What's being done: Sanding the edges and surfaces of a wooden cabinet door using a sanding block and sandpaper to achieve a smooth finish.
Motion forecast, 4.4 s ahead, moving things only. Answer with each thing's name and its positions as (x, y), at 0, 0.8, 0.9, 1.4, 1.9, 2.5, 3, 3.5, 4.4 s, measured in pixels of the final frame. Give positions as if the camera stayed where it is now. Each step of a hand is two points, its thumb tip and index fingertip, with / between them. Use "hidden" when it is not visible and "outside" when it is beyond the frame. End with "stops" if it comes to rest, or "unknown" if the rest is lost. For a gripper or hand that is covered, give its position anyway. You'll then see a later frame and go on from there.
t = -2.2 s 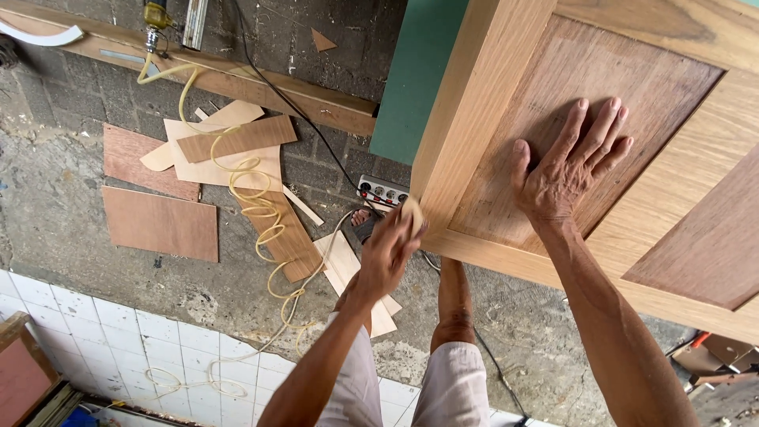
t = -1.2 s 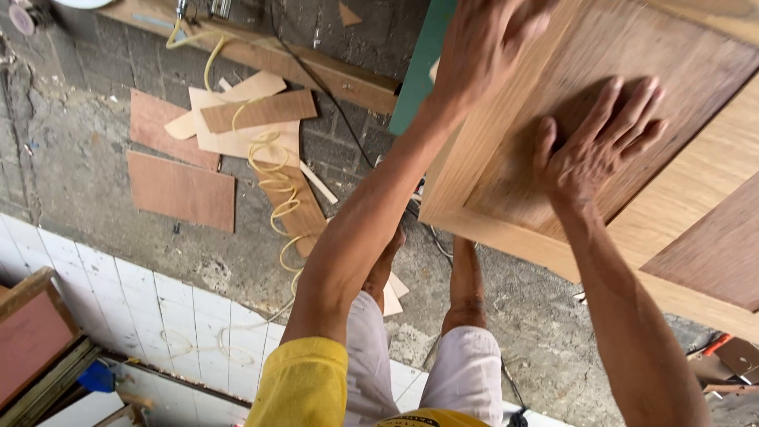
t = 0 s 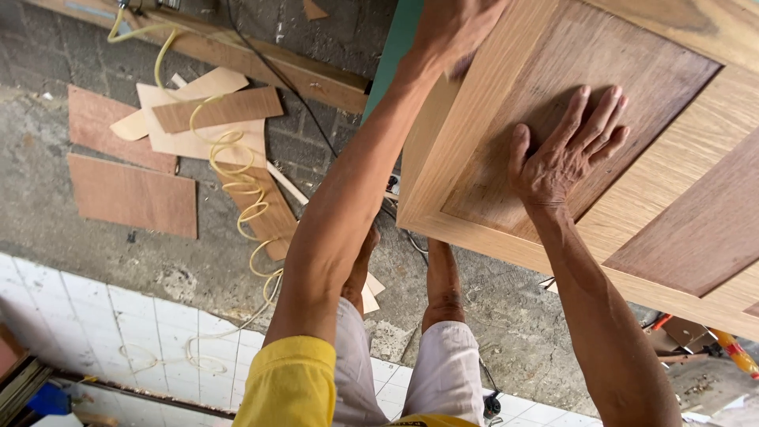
wooden sanding block with maroon abrasive: (457, 65) (438, 26) (472, 127) (320, 312) (322, 365) (292, 345) (252, 317) (289, 347) outside
folded piece of sandpaper: hidden hidden hidden hidden hidden hidden (256, 325) (283, 349) outside
left hand: (509, 16)/(507, 9) (546, 6)/outside (465, 154)/(474, 127) (333, 321)/(317, 305) (332, 365)/(315, 359) (307, 348)/(287, 336) (256, 324)/(230, 293) (266, 343)/(274, 303) outside/(403, 426)
right hand: (524, 123)/(586, 90) (528, 122)/(590, 90) (529, 125)/(593, 92) (401, 206)/(375, 168) unknown

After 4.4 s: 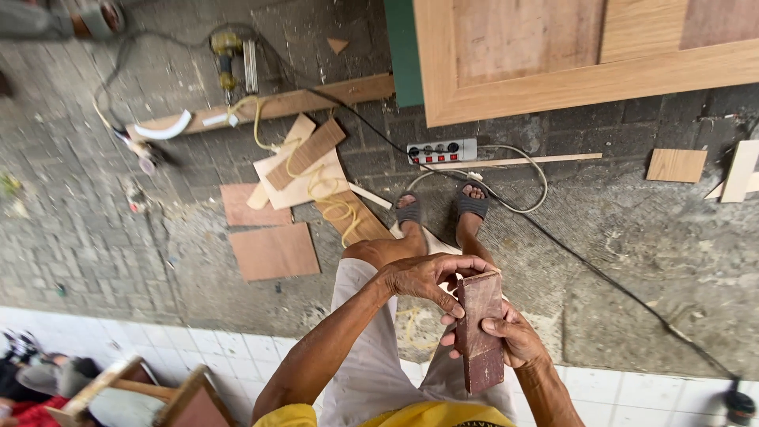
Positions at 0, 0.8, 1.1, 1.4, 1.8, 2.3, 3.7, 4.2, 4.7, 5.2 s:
wooden sanding block with maroon abrasive: (482, 331) (336, 178) (348, 222) (406, 206) (425, 138) (425, 132) (442, 125) (454, 144) (424, 127) (431, 127)
folded piece of sandpaper: (480, 332) (327, 170) (320, 93) (433, 27) (477, 40) (477, 37) (477, 45) (474, 37) (490, 52) (492, 58)
left hand: (462, 315)/(496, 275) (345, 157)/(355, 132) (339, 95)/(332, 52) (441, 43)/(450, 22) (479, 47)/(485, 20) (475, 38)/(487, 19) (471, 44)/(486, 24) (469, 39)/(488, 25) (486, 57)/(497, 32) (489, 39)/(497, 33)
right hand: (483, 324)/(458, 302) (300, 195)/(348, 160) (347, 216)/(363, 190) (418, 210)/(431, 197) (406, 140)/(437, 149) (408, 130)/(432, 143) (442, 131)/(464, 136) (461, 152)/(486, 147) (426, 130)/(450, 127) (438, 127)/(466, 127)

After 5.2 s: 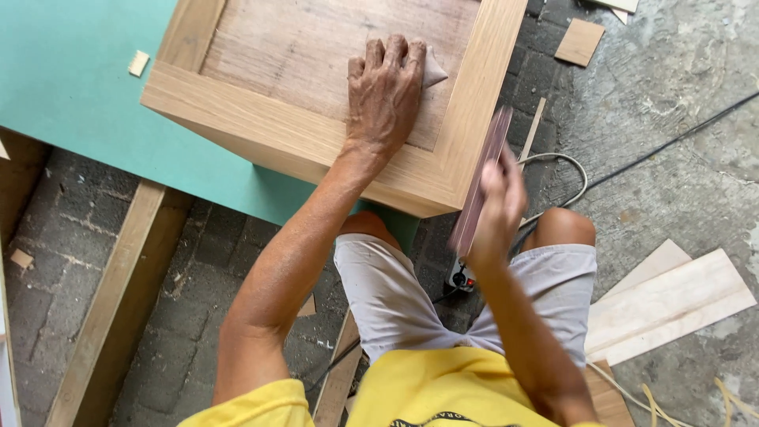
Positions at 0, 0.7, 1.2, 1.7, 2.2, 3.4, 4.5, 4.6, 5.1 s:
wooden sanding block with maroon abrasive: (480, 180) (476, 188) (501, 107) (505, 87) (540, 51) (501, 94) outside outside outside
folded piece of sandpaper: (432, 69) (429, 69) (428, 79) (425, 80) (423, 74) outside outside outside outside
left hand: (409, 64)/(408, 52) (407, 66)/(410, 56) (409, 66)/(409, 54) (418, 74)/(410, 58) (434, 82)/(429, 42) outside outside outside outside
right hand: (491, 159)/(501, 133) (489, 159)/(501, 134) (510, 93)/(510, 78) (510, 75)/(513, 55) (555, 44)/(561, 25) (510, 72)/(511, 60) outside outside outside

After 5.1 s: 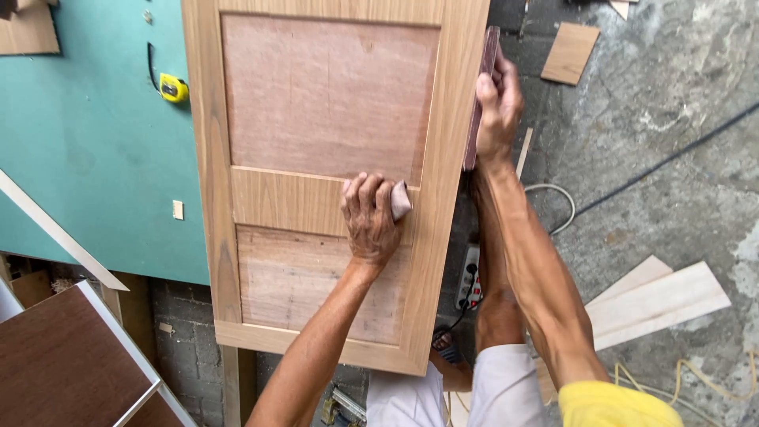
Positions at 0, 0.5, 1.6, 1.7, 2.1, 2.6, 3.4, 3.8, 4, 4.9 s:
wooden sanding block with maroon abrasive: (482, 97) (488, 54) outside outside outside outside outside outside outside outside
folded piece of sandpaper: (400, 199) (398, 194) outside outside outside outside stops
left hand: (395, 192)/(390, 182) (398, 188)/(391, 177) outside outside outside outside outside outside outside outside
right hand: (480, 98)/(491, 68) (491, 42)/(493, 19) outside outside outside outside outside outside outside outside

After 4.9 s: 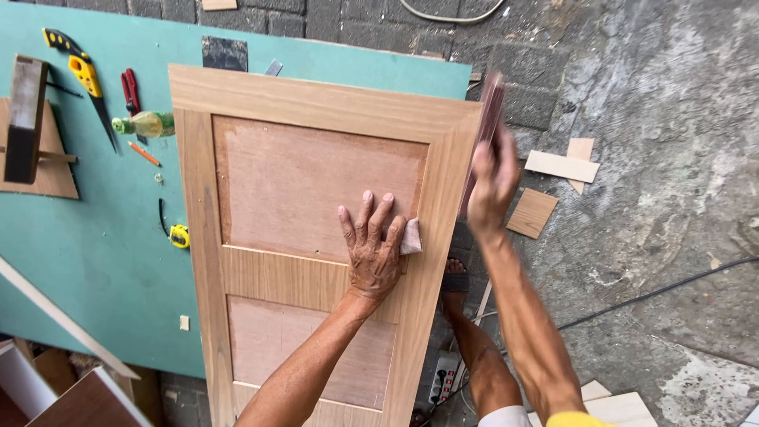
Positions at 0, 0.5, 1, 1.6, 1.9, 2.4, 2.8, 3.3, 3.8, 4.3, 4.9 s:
wooden sanding block with maroon abrasive: (482, 142) (449, 284) (455, 259) (437, 320) outside outside outside outside outside (424, 393) (427, 361)
folded piece of sandpaper: (410, 237) (409, 237) (410, 240) (402, 231) (394, 303) outside outside outside outside (421, 394) (424, 363)
left hand: (398, 231)/(404, 219) (402, 234)/(403, 221) (398, 235)/(403, 222) (403, 230)/(395, 218) (399, 309)/(385, 309) outside outside outside outside (407, 311)/(391, 283) (402, 316)/(392, 293)
right hand: (480, 151)/(484, 126) (449, 284)/(448, 259) (454, 259)/(458, 232) (435, 331)/(442, 296) outside/(477, 408) outside outside outside outside (430, 389)/(433, 362) (432, 350)/(430, 332)

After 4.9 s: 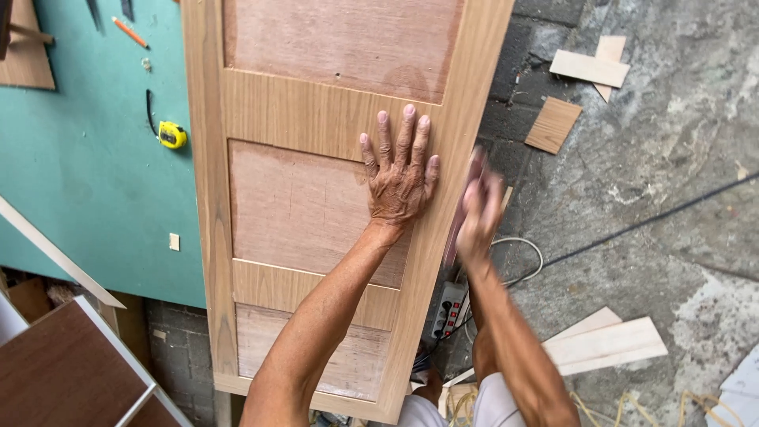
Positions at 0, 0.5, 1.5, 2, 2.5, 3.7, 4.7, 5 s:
wooden sanding block with maroon abrasive: (464, 205) (499, 88) outside outside (481, 159) (412, 401) outside (415, 389)
folded piece of sandpaper: (460, 208) (495, 91) outside outside (478, 161) (410, 403) outside (413, 390)
left hand: (436, 155)/(427, 116) (439, 152)/(431, 109) (441, 152)/(430, 113) (442, 152)/(429, 112) (441, 154)/(431, 114) (370, 357)/(354, 337) (371, 353)/(356, 336) (368, 369)/(353, 349)
right hand: (472, 186)/(467, 174) (515, 56)/(503, 67) outside outside (487, 148)/(481, 138) (417, 399)/(421, 377) (410, 426)/(412, 404) (422, 377)/(422, 362)

